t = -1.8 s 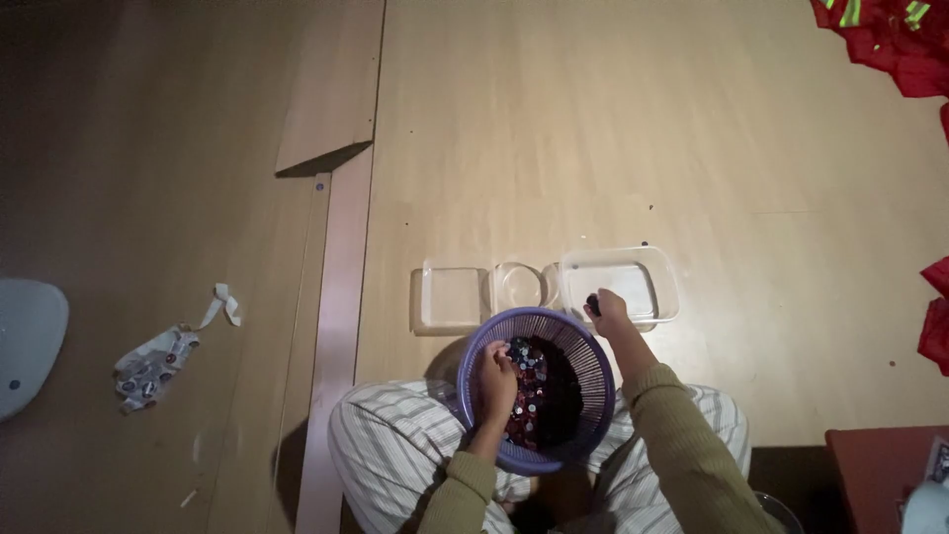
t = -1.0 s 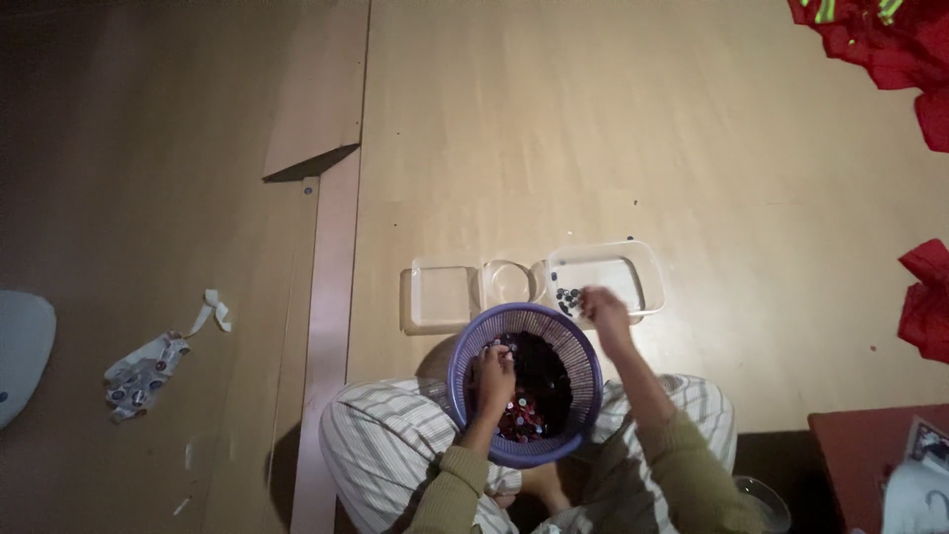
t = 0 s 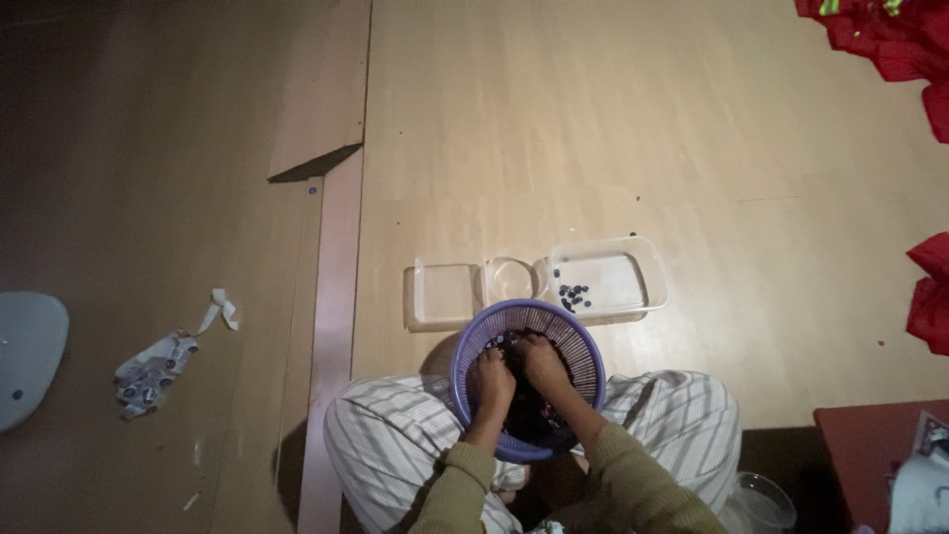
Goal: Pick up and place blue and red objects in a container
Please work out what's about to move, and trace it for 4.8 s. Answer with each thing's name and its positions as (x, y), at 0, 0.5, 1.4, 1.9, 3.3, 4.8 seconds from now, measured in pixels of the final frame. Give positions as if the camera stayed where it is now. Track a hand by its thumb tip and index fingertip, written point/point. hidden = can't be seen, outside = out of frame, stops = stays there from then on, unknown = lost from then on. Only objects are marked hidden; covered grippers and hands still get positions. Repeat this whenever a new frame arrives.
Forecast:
left hand: (500, 362)/(499, 360) (513, 359)/(514, 352) (518, 347)/(520, 342) (518, 347)/(521, 342) (519, 367)/(521, 363) (516, 343)/(514, 339)

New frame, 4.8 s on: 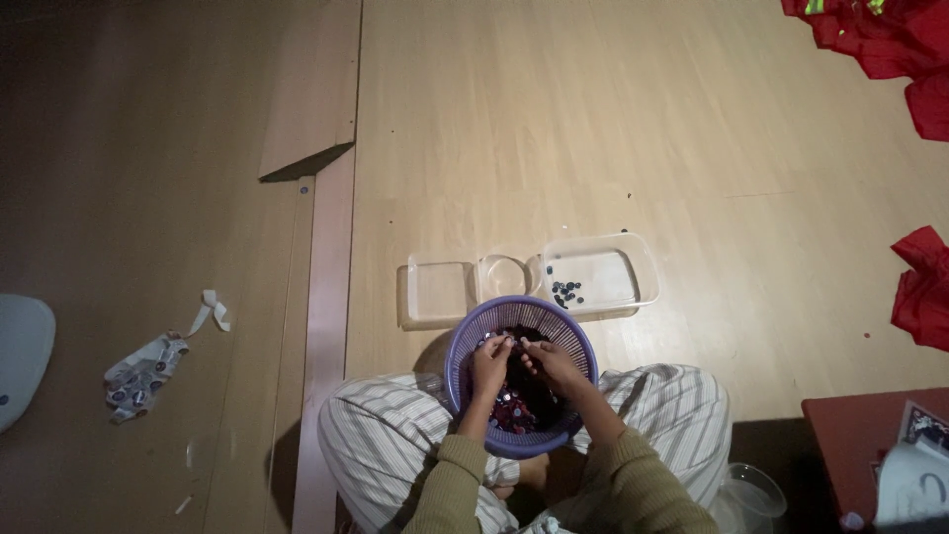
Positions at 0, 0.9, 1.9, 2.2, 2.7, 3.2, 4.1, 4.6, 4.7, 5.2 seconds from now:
left hand: (510, 340)/(508, 337) (527, 351)/(528, 345) (500, 357)/(502, 352) (497, 358)/(498, 346) (507, 360)/(511, 360) (511, 371)/(507, 349) (509, 338)/(501, 340) (490, 339)/(495, 333) (490, 340)/(494, 334) (523, 342)/(521, 341)

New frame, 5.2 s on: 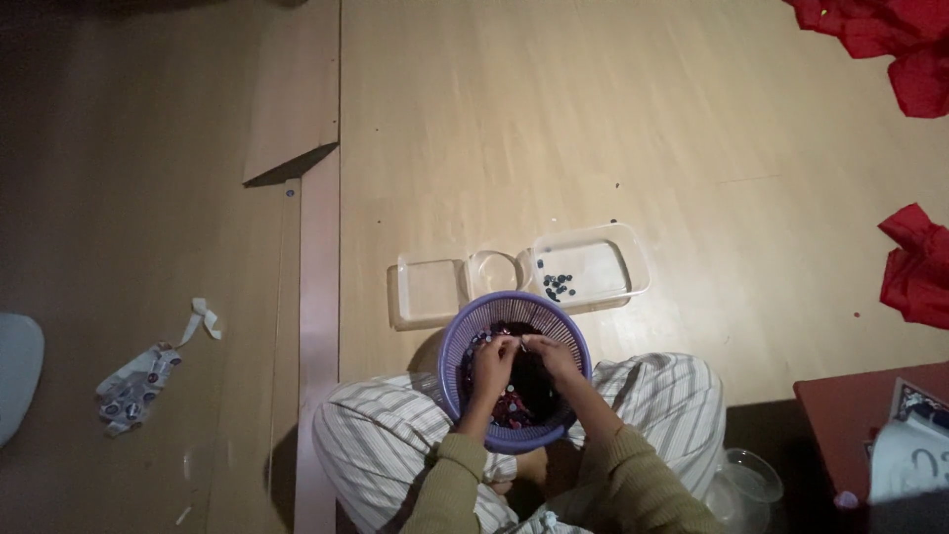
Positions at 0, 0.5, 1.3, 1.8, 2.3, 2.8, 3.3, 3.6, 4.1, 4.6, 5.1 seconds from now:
bunch of dark blue buttons: (525, 344) (525, 342) (546, 331) (562, 286) stops
left hand: (518, 339)/(517, 338) (516, 339)/(513, 339) (511, 343)/(509, 344) (504, 353)/(506, 354) (499, 347)/(491, 350) (513, 380)/(515, 364) (512, 358)/(512, 354) (511, 356)/(514, 349) (516, 353)/(518, 348) (507, 346)/(511, 343) (514, 347)/(518, 340)
right hand: (526, 338)/(524, 334) (522, 336)/(518, 332) (547, 316)/(548, 324) (570, 271)/(565, 283) (569, 256)/(571, 269) (533, 376)/(525, 365) (521, 358)/(519, 354) (531, 355)/(519, 349) (531, 349)/(526, 349) (538, 340)/(528, 342) (518, 348)/(521, 346)

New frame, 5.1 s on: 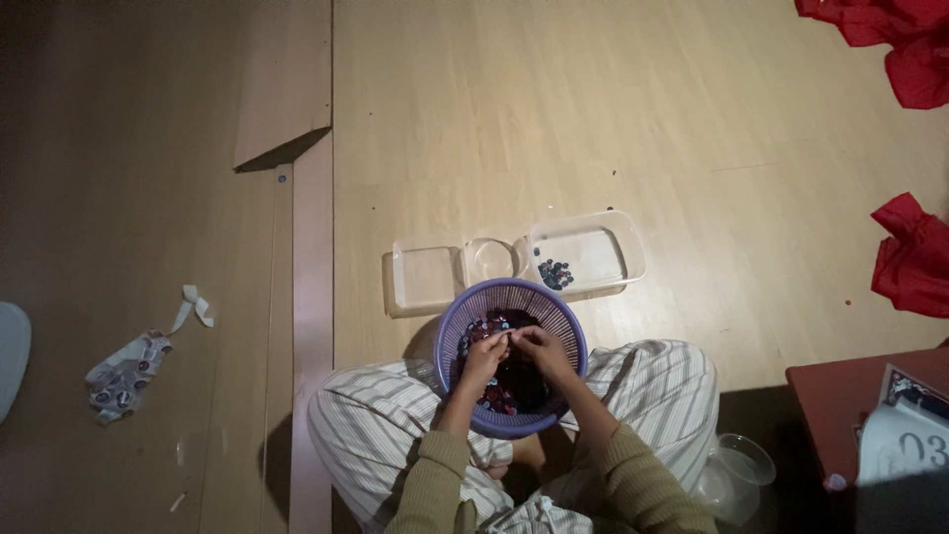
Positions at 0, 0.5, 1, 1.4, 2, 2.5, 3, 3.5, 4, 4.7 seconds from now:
left hand: (507, 335)/(511, 329) (506, 335)/(506, 329) (506, 334)/(505, 330) (509, 334)/(502, 331) (487, 346)/(499, 334) (511, 359)/(510, 353) (509, 365)/(510, 361) (516, 368)/(514, 366) stops
right hand: (511, 337)/(514, 335) (515, 331)/(514, 328) (513, 332)/(514, 327) (515, 336)/(512, 335) (536, 327)/(534, 327) (561, 282)/(559, 276) (573, 281)/(563, 284) (569, 277)/(571, 278) (551, 281)/(559, 282) (555, 278)/(560, 280)

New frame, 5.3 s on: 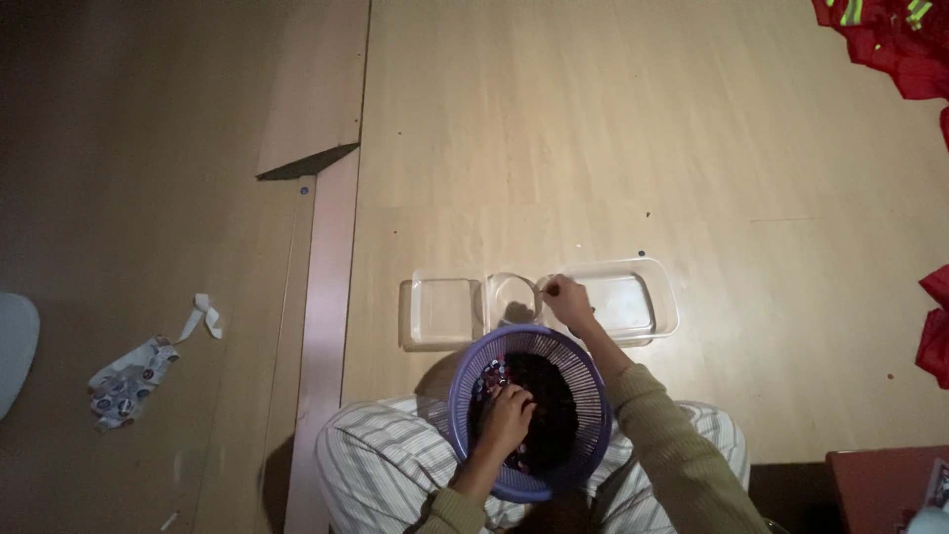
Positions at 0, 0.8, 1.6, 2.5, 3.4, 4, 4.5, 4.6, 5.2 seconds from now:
pair of red buttons: (547, 291) (512, 292) stops
left hand: (533, 402)/(532, 399) (510, 387)/(512, 385) (517, 376)/(513, 372) (502, 360)/(508, 365) (525, 392)/(522, 384) (521, 389)/(521, 384) (520, 366)/(519, 368) (519, 364)/(522, 367) (511, 364)/(516, 368)
right hand: (541, 293)/(545, 291) (543, 370)/(541, 366) (536, 366)/(539, 361) (515, 393)/(518, 385) (534, 380)/(544, 371) (535, 371)/(541, 365) (543, 359)/(543, 355) (544, 357)/(544, 354) (537, 365)/(537, 363)

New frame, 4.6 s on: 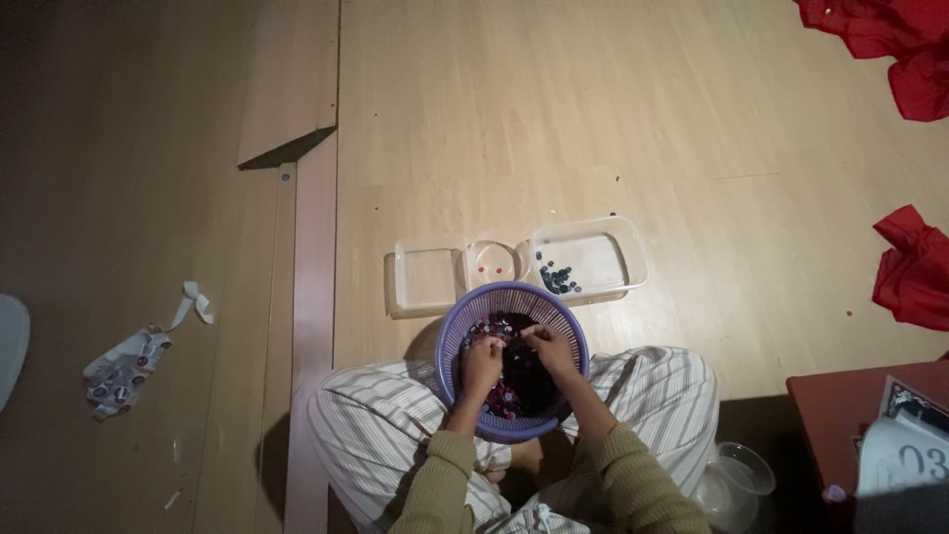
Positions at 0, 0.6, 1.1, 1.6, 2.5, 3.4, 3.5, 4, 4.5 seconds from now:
bunch of red buttons: (526, 335) (519, 340) (532, 331) (515, 354) stops
left hand: (500, 341)/(503, 345) (492, 342)/(498, 346) (508, 357)/(503, 354) (501, 355)/(500, 355) (489, 335)/(490, 338) (511, 342)/(510, 340) (523, 350)/(515, 348) (521, 364)/(524, 352) (515, 354)/(519, 343)
right hand: (524, 333)/(524, 330) (518, 342)/(518, 340) (531, 319)/(528, 324) (511, 356)/(520, 342) (519, 339)/(517, 342) (520, 333)/(517, 337) (513, 333)/(512, 342) (513, 337)/(503, 345) (519, 335)/(512, 347)

